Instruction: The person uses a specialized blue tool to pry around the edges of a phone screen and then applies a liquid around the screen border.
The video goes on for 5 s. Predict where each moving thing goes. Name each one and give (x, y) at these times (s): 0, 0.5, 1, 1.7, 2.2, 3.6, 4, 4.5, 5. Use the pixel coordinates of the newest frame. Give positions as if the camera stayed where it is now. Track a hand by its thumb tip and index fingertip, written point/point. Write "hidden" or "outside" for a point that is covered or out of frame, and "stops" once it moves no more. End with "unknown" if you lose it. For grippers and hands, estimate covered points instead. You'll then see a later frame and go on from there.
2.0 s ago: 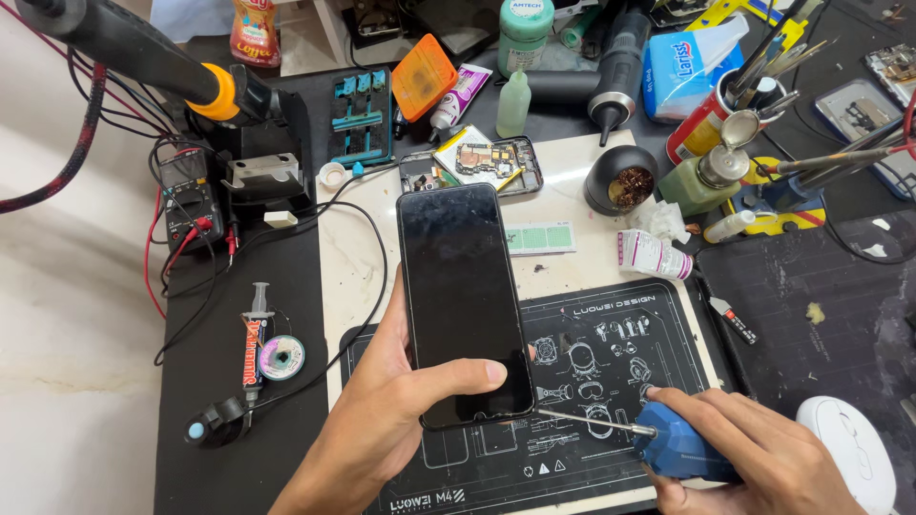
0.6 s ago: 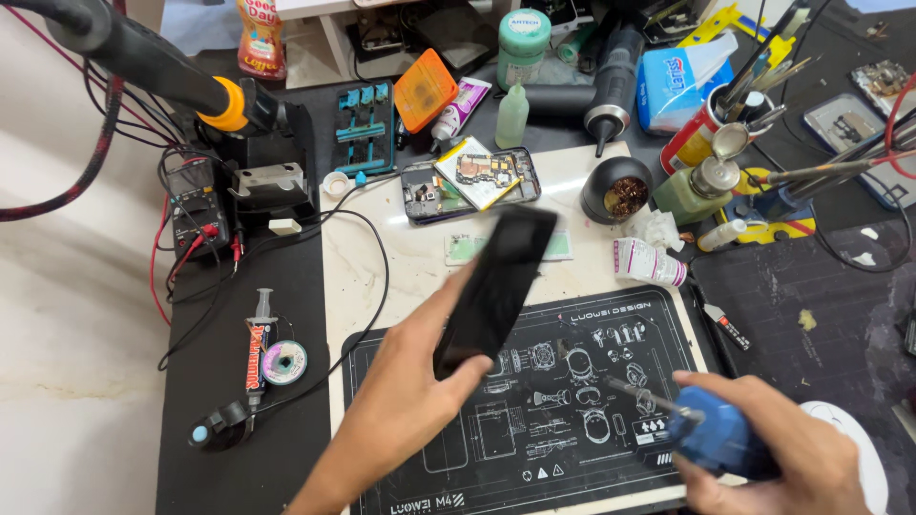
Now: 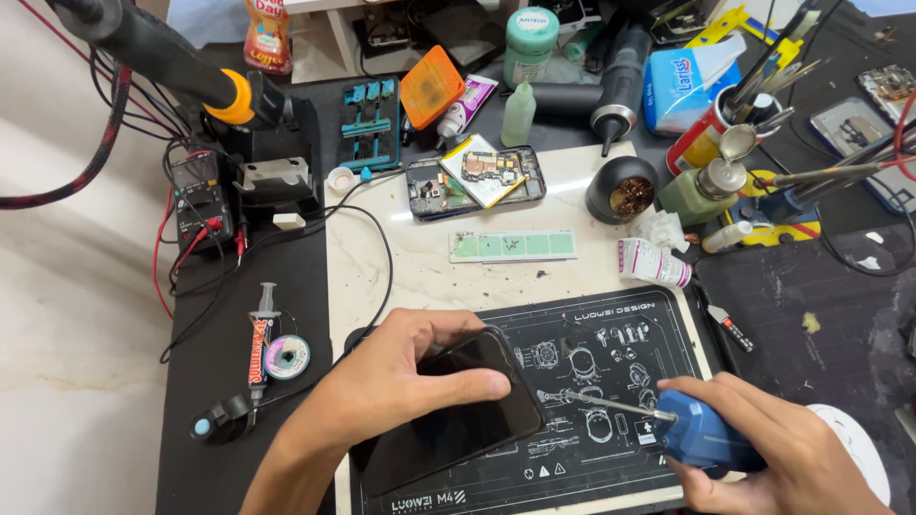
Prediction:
black smartphone: (447, 412) (440, 432) (435, 428) (430, 426) (478, 415) (479, 428) stops
blue rotary glue remover tool: (701, 432) (689, 450) (687, 460) (687, 460) (710, 425) (691, 418) (689, 423) stops
left hand: (499, 387)/(502, 371) (505, 434)/(508, 408) (501, 422)/(504, 398) (496, 420)/(502, 394) (482, 317)/(498, 285) (526, 364)/(520, 333) (527, 362)/(535, 340) (523, 364)/(518, 331) (523, 359)/(516, 330)
right hand: (685, 466)/(672, 387) (676, 488)/(667, 405) (673, 497)/(668, 411) (680, 498)/(667, 409) (683, 466)/(681, 374) (667, 445)/(676, 372) (669, 452)/(667, 381) stops

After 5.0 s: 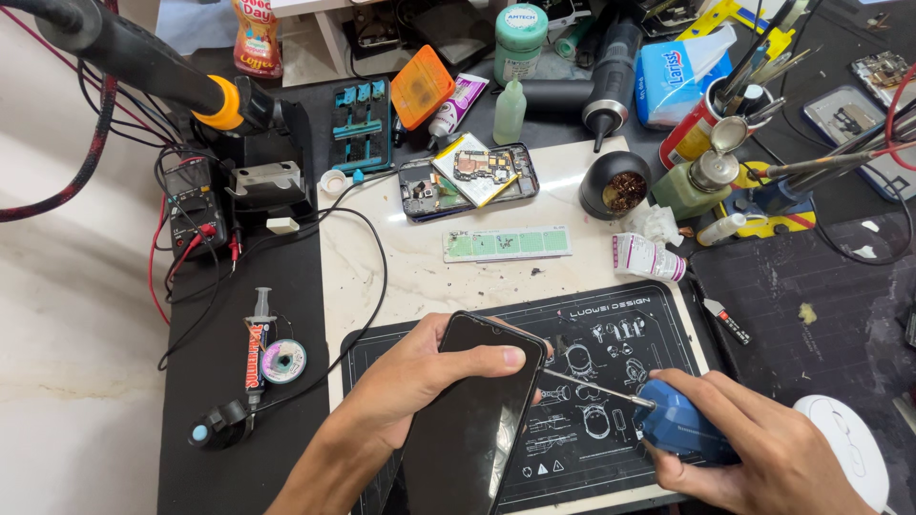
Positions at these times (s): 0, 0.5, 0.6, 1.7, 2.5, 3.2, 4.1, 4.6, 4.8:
black smartphone: (467, 425) (465, 421) (465, 421) (464, 373) (493, 392) (485, 393) (481, 387) stops
blue rotary glue remover tool: (683, 422) (678, 428) (678, 428) (701, 398) (695, 411) (684, 420) (683, 419) (679, 423) (676, 426)
left hand: (513, 359)/(507, 330) (510, 352)/(509, 322) (508, 353)/(505, 321) (460, 292)/(478, 298) (527, 374)/(526, 309) (521, 374)/(523, 303) (521, 373)/(519, 292) (517, 368)/(514, 289) (515, 364)/(513, 286)
right hand: (665, 451)/(662, 381) (657, 465)/(655, 389) (659, 463)/(654, 389) (671, 427)/(674, 362) (669, 443)/(676, 364) (661, 454)/(662, 376) (658, 452)/(664, 374) (664, 454)/(657, 383) (662, 460)/(655, 384)

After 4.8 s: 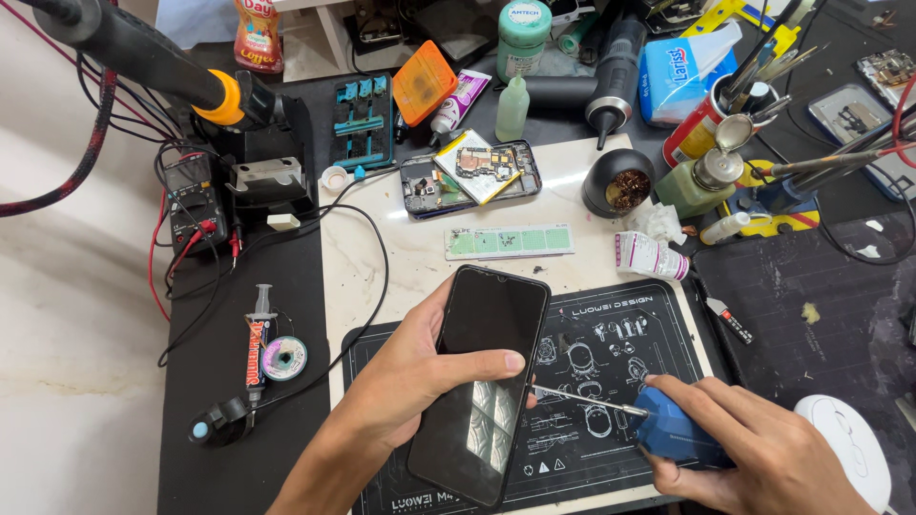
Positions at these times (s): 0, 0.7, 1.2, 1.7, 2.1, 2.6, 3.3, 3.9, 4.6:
black smartphone: (479, 382) (480, 385) (479, 385) (479, 343) (480, 308) (502, 348) stops
blue rotary glue remover tool: (677, 426) (680, 425) (677, 431) (697, 407) (690, 405) (690, 410) (683, 420) stops
left hand: (518, 363)/(516, 285) (520, 367)/(520, 292) (519, 365)/(517, 291) (475, 317)/(478, 275) (487, 302)/(495, 267) (527, 368)/(507, 274) (525, 368)/(505, 270) stops
right hand: (662, 460)/(656, 384) (661, 460)/(658, 384) (663, 463)/(657, 386) (669, 438)/(677, 359) (662, 433)/(659, 367) (658, 447)/(669, 364) (659, 452)/(660, 373) (657, 451)/(665, 374) (657, 459)/(659, 382)

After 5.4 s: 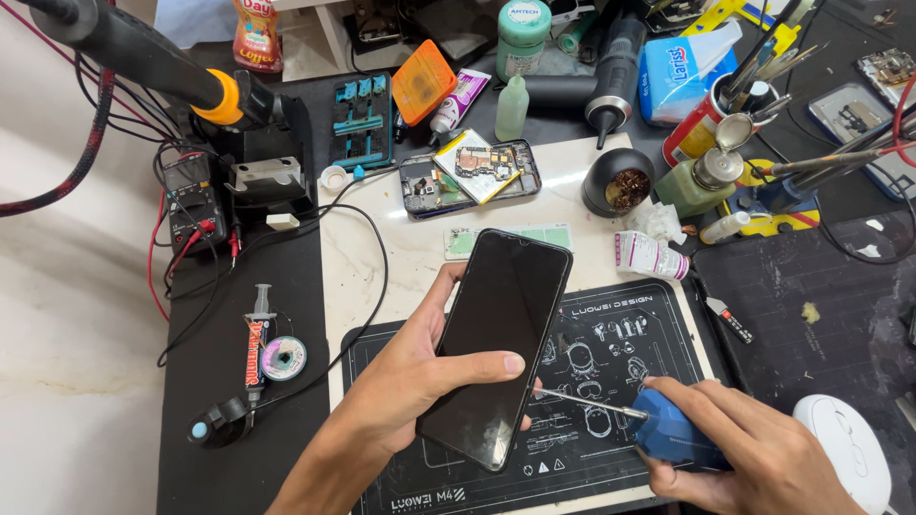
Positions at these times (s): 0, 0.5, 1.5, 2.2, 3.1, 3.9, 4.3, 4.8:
blue rotary glue remover tool: (677, 429) (677, 425) (668, 436) (666, 440) (662, 446) stops
right hand: (651, 466)/(655, 390) (654, 459)/(660, 385) (648, 469)/(652, 394) (649, 471)/(649, 398) (644, 479)/(644, 406) (643, 490)/(641, 411) (649, 473)/(645, 400) (642, 481)/(643, 410)

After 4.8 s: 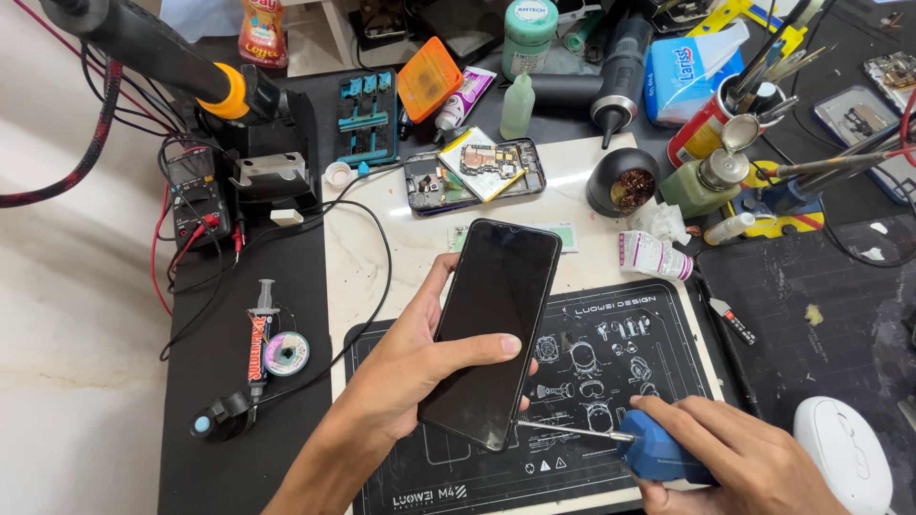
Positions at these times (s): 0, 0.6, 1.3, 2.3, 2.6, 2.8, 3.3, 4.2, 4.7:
black smartphone: (490, 333) (490, 332) (483, 328) (477, 321) (477, 322) (477, 321) (474, 318) (508, 417) (480, 416)
blue rotary glue remover tool: (663, 446) (660, 455) (655, 462) (659, 453) (656, 457) (659, 450) (655, 457) (636, 484) (686, 457)
left hand: (516, 345)/(495, 265) (514, 343)/(493, 262) (510, 341)/(483, 258) (509, 336)/(469, 248) (509, 335)/(472, 247) (507, 338)/(470, 252) (505, 332)/(464, 252) (469, 374)/(470, 350) (520, 396)/(501, 396)
right hand: (643, 479)/(645, 408) (644, 487)/(643, 410) (639, 502)/(637, 413) (641, 484)/(640, 410) (637, 488)/(637, 413) (639, 483)/(641, 409) (642, 489)/(637, 413) outside/(586, 462) (711, 439)/(620, 409)

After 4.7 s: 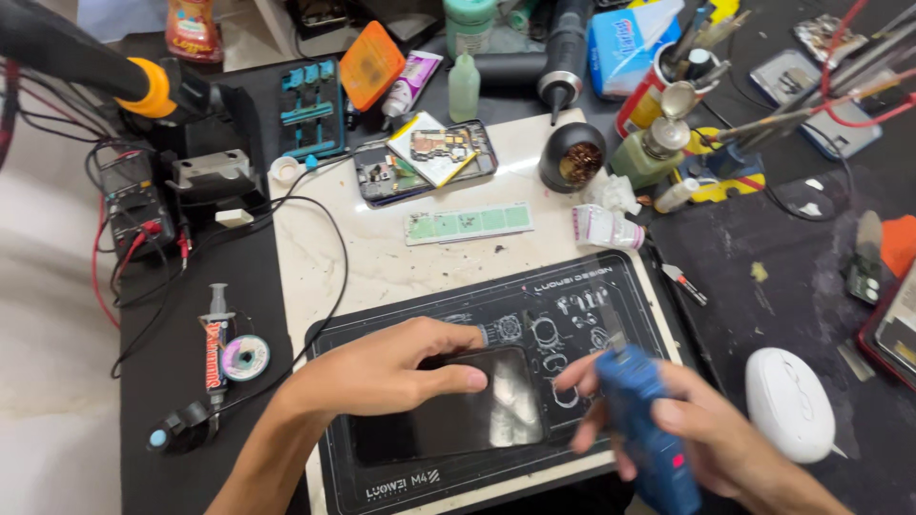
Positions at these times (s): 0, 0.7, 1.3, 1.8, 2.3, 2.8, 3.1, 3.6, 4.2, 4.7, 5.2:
black smartphone: (447, 406) (410, 423) (398, 430) stops
blue rotary glue remover tool: (647, 426) (650, 400) (649, 397) (645, 401) (643, 406) (646, 404) (646, 405) (645, 407) (643, 410) (642, 413) (643, 405)
left hand: (484, 383)/(468, 385) (474, 384)/(434, 400) (473, 391)/(431, 397) (473, 394)/(420, 401) (471, 394)/(412, 400) (468, 400)/(446, 395) (468, 405)/(449, 396) (467, 405)/(445, 399) (465, 404)/(446, 398) (465, 403)/(439, 401) (468, 399)/(439, 400)
right hand: (668, 406)/(585, 386) (636, 443)/(615, 373) (642, 445)/(625, 359) (632, 449)/(623, 359) (639, 455)/(624, 370) (637, 450)/(627, 363) (635, 451)/(627, 364) (642, 456)/(629, 369) (639, 459)/(626, 373) (642, 465)/(626, 375) (632, 455)/(623, 365)

